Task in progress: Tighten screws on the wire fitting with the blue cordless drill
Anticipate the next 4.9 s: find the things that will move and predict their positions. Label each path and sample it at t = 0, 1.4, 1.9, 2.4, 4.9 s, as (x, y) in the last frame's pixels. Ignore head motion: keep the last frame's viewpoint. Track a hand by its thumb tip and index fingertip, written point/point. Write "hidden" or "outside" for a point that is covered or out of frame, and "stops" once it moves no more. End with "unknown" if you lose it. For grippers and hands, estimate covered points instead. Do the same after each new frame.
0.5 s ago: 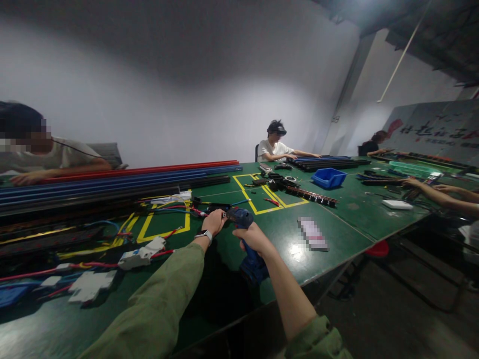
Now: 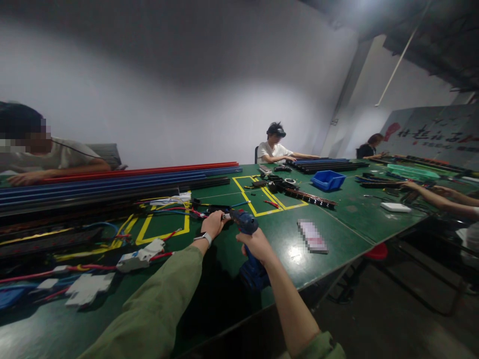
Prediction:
blue cordless drill: (250, 246) (257, 223) stops
white and black wire fitting: (224, 217) (217, 211) (216, 211) (215, 211) (220, 214)
short red wire: (270, 203) (270, 203) (270, 203) (272, 202) (229, 212)
left hand: (227, 218)/(225, 216) (215, 209)/(215, 205) (214, 210)/(214, 207) (212, 209)/(212, 208) (221, 215)/(221, 213)
right hand: (238, 236)/(239, 232) (276, 217)/(278, 210) (269, 209)/(271, 203) (275, 210)/(273, 205) (233, 215)/(234, 216)

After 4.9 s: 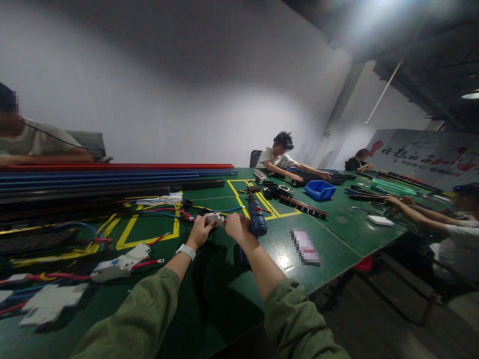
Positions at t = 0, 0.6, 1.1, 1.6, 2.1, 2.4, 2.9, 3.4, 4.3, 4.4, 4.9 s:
blue cordless drill: (253, 227) (253, 227) (254, 233) (254, 242) (259, 254) stops
short red wire: (226, 220) (235, 222) (235, 224) (236, 224) hidden hidden hidden hidden hidden hidden hidden
right hand: (228, 221)/(229, 223) (263, 250)/(259, 246) (246, 226)/(248, 216) (244, 232)/(245, 230) (248, 244)/(248, 240) (245, 246)/(245, 240) (246, 246)/(247, 242) (244, 247)/(245, 243) (245, 246)/(248, 242) stops

